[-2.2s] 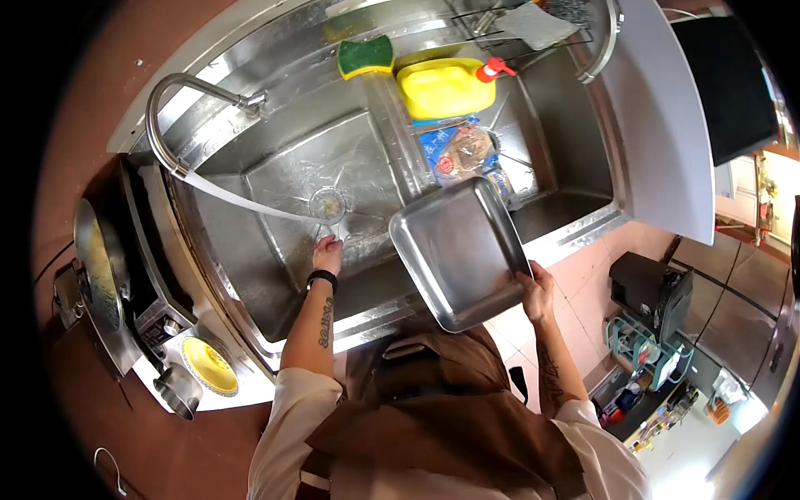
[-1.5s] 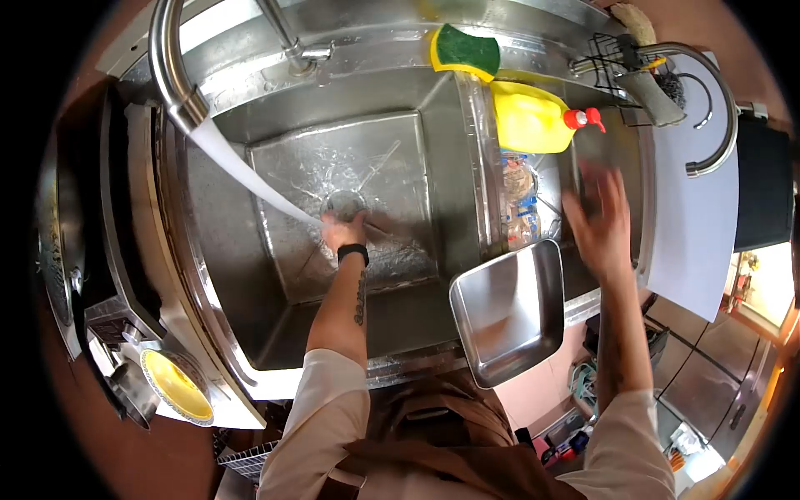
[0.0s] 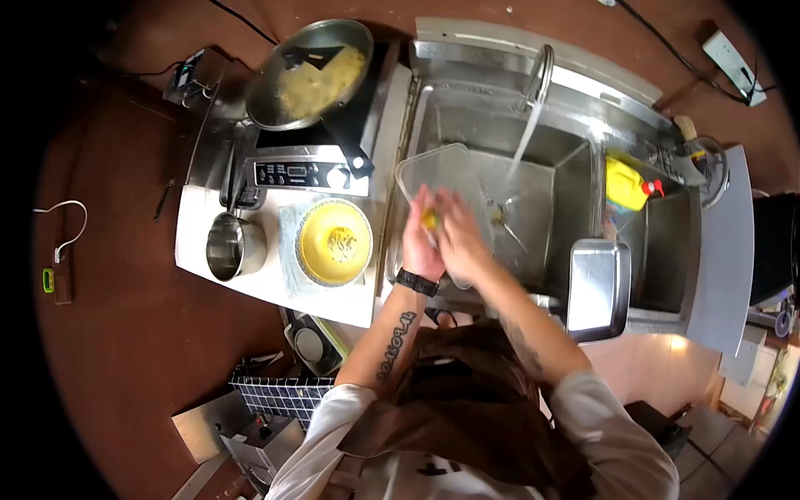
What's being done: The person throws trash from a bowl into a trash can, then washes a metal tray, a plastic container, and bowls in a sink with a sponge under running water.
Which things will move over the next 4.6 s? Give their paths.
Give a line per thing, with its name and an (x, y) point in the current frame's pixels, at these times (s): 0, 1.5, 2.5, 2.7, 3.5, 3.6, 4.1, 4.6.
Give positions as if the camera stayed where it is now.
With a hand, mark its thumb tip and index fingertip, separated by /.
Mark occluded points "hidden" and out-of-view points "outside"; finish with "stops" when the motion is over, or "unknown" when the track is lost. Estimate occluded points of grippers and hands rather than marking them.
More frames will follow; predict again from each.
clear plastic container lid: (445, 194) (457, 285) (465, 268) (481, 276) (463, 263) (455, 233) (495, 248) (502, 240)
yellow and green sponge: (431, 220) (424, 295) (462, 199) (439, 208) (530, 204) (540, 205) (494, 171) (484, 178)
left hand: (415, 203)/(434, 186) (435, 301)/(422, 281) (420, 259)/(427, 247) (448, 248)/(452, 244) (392, 239)/(396, 230) (381, 243)/(384, 232) (466, 214)/(468, 220) (463, 193)/(469, 192)
right hand: (436, 220)/(436, 192) (434, 285)/(423, 269) (447, 189)/(462, 202) (430, 216)/(441, 206) (521, 208)/(511, 200) (523, 196)/(513, 187) (490, 168)/(463, 164) (496, 187)/(480, 172)

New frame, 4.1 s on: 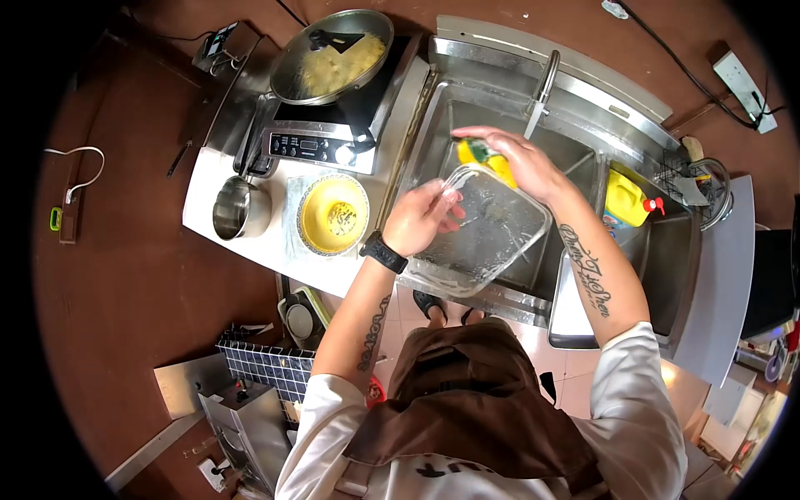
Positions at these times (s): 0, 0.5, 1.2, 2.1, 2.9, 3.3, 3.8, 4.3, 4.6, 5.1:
clear plastic container lid: (478, 230) (484, 222) (495, 212) (454, 232) (450, 260) (451, 263) (453, 267) (443, 279) (438, 265) (443, 276)
yellow and green sponge: (484, 157) (474, 165) (507, 159) hidden (488, 245) (519, 260) (414, 278) (461, 262) (453, 269) (441, 243)
left hand: (453, 193)/(456, 201) (451, 173)/(459, 174) (483, 166)/(481, 166) (414, 246)/(423, 233) (419, 269)/(423, 257) (387, 267)/(395, 260) (406, 280)/(412, 271) (417, 295)/(414, 275) (409, 286)/(414, 276) (417, 296)/(416, 275)
right hand: (478, 152)/(455, 147) (483, 171)/(471, 157) (512, 168)/(501, 152) (433, 254)/(419, 233) (484, 234)/(489, 233) (504, 252)/(501, 243) (419, 268)/(415, 248) (455, 263)/(455, 251) (455, 277)/(451, 258) (436, 247)/(440, 232)

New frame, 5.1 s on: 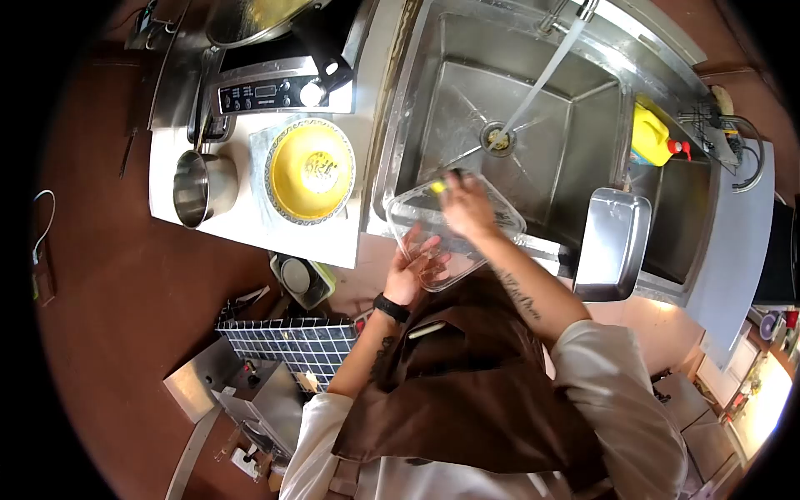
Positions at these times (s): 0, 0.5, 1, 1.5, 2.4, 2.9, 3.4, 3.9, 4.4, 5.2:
clear plastic container lid: (455, 230) (466, 145) (512, 137) (538, 77) (546, 109) (491, 90) (553, 107) (552, 94) (507, 106) (498, 91)
yellow and green sponge: (445, 184) (543, 140) (632, 84) stops
left hand: (427, 257)/(421, 230) (448, 185)/(442, 168) (507, 137)/(496, 129) (535, 88)/(530, 81) (490, 92)/(489, 98) (455, 68)/(449, 52) (483, 86)/(490, 93) (499, 80)/(496, 78) (464, 96)/(457, 81) (493, 76)/(490, 60)
right hand: (443, 194)/(446, 173) (575, 160)/(576, 132) (556, 64)/(553, 68) (530, 36)/(528, 49) (602, 110)/(600, 109) (531, 110)/(528, 111) (610, 130)/(606, 120) (596, 132)/(597, 127) (552, 121)/(548, 122) (514, 104)/(510, 108)

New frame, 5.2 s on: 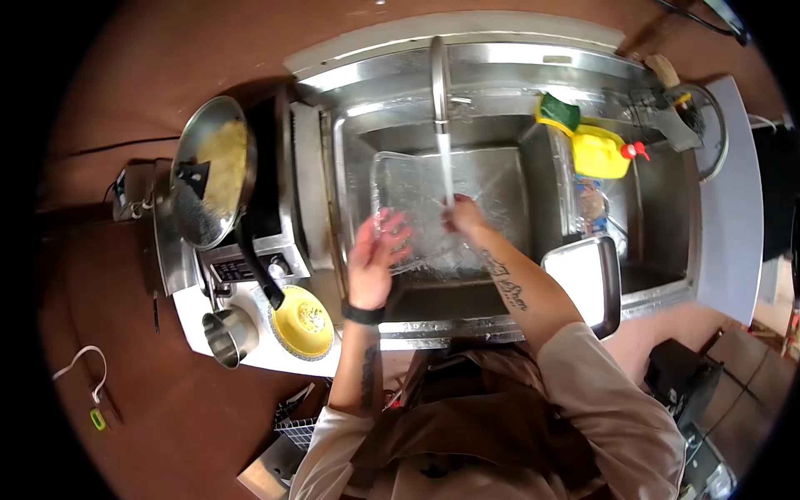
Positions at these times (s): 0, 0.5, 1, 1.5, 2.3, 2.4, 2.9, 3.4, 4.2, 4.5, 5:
rectangular metal tray: (582, 286) (591, 290) (605, 263) (637, 190) (551, 275) (519, 281) (461, 334) (457, 341) (442, 344) (323, 414) (289, 374)
clear plastic container lid: (415, 212) (421, 247) (446, 274) (425, 316) (442, 330) (426, 319) (388, 311) (373, 335) hidden hidden hidden
patterned ceramic bowl: (301, 322) (301, 322) (301, 322) (301, 322) (301, 322) (301, 322) (301, 322) (301, 322) (301, 322) (301, 322) (318, 320)
left hand: (386, 234)/(383, 213) (391, 281)/(392, 259) (407, 307)/(404, 284) (387, 367)/(379, 347) (407, 366)/(406, 347) (420, 369)/(423, 355) (420, 415)/(392, 383) (380, 395)/(387, 381) (392, 426)/(376, 391) (314, 457)/(304, 429) (299, 412)/(293, 403)
right hand: (445, 201)/(445, 204) (527, 298)/(541, 281) (592, 320)/(592, 321) (726, 254)/(719, 232) (645, 245)/(624, 243) (611, 244)/(593, 241) (548, 281)/(527, 277) (528, 292)/(496, 304) (488, 307)/(480, 289) (364, 339)/(365, 315) (347, 322)/(345, 313)

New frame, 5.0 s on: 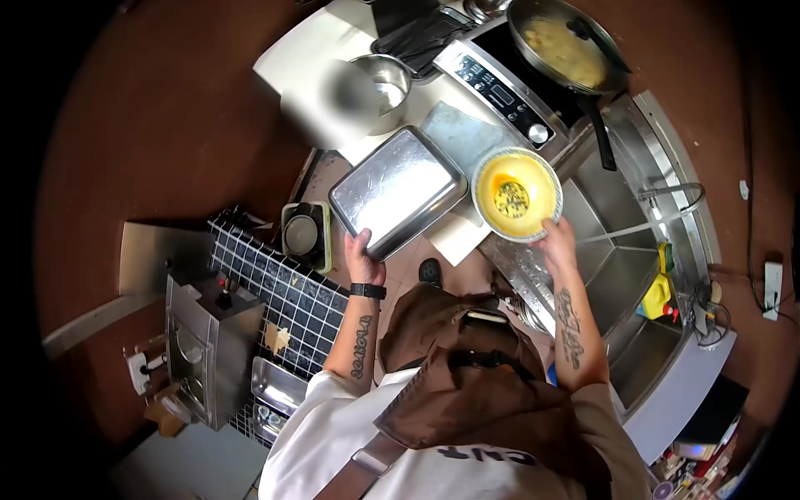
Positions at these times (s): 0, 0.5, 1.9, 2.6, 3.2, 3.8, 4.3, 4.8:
rectangular metal tray: (398, 191) (439, 172) stops
yellow and green sponge: (665, 257) (665, 257) (665, 257) (661, 309) (665, 322) (652, 319) (609, 261) (580, 270)
patterned ceramic bowl: (516, 194) (599, 258) (589, 228) (584, 239) (593, 239) (577, 230) (587, 257) (589, 270)
left hand: (366, 233)/(359, 218) (413, 241)/(404, 229) (596, 231)/(587, 207) (590, 239)/(581, 222) (597, 237)/(593, 230) (583, 232)/(575, 222) (581, 253)/(580, 242) (585, 251)/(582, 258)
right hand: (545, 221)/(541, 214) (596, 280)/(592, 276) (589, 242)/(584, 239) (671, 306)/(672, 306) (680, 315)/(674, 315) (659, 315)/(662, 313) (625, 255)/(622, 250) (598, 275)/(600, 260)

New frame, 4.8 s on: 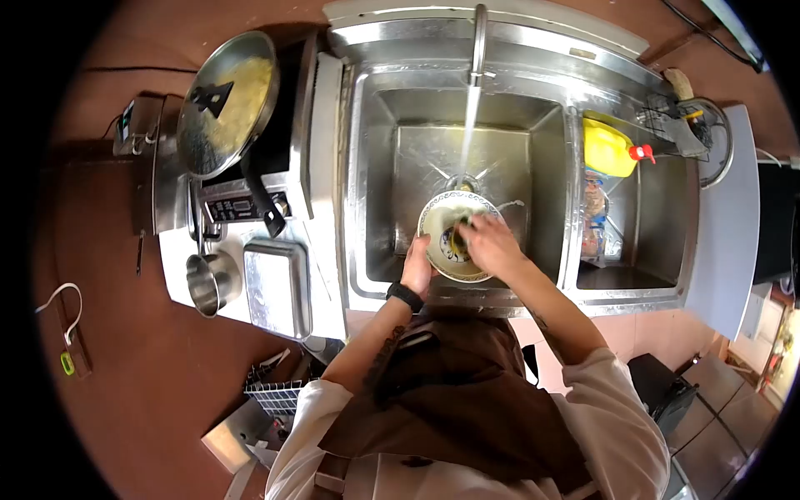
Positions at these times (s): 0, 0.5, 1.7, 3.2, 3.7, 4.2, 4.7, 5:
yellow and green sponge: (459, 237) (412, 211) (416, 245) (420, 247) (476, 200) (411, 224) (436, 206) (462, 233)
patterned ceramic bowl: (460, 236) (419, 229) (407, 228) (430, 227) (450, 264) (428, 241) (427, 247) (414, 211)
left hand: (424, 236)/(440, 234) (382, 227)/(395, 222) (373, 215)/(387, 216) (391, 217)/(409, 215) (417, 240)/(443, 242) (429, 240)/(433, 229) (408, 251)/(414, 238) (384, 230)/(389, 208)
right hand: (469, 238)/(458, 220) (409, 212)/(415, 206) (422, 240)/(420, 229) (419, 246)/(424, 239) (491, 199)/(464, 197) (428, 233)/(420, 203) (428, 199)/(428, 202) (464, 195)/(441, 193)

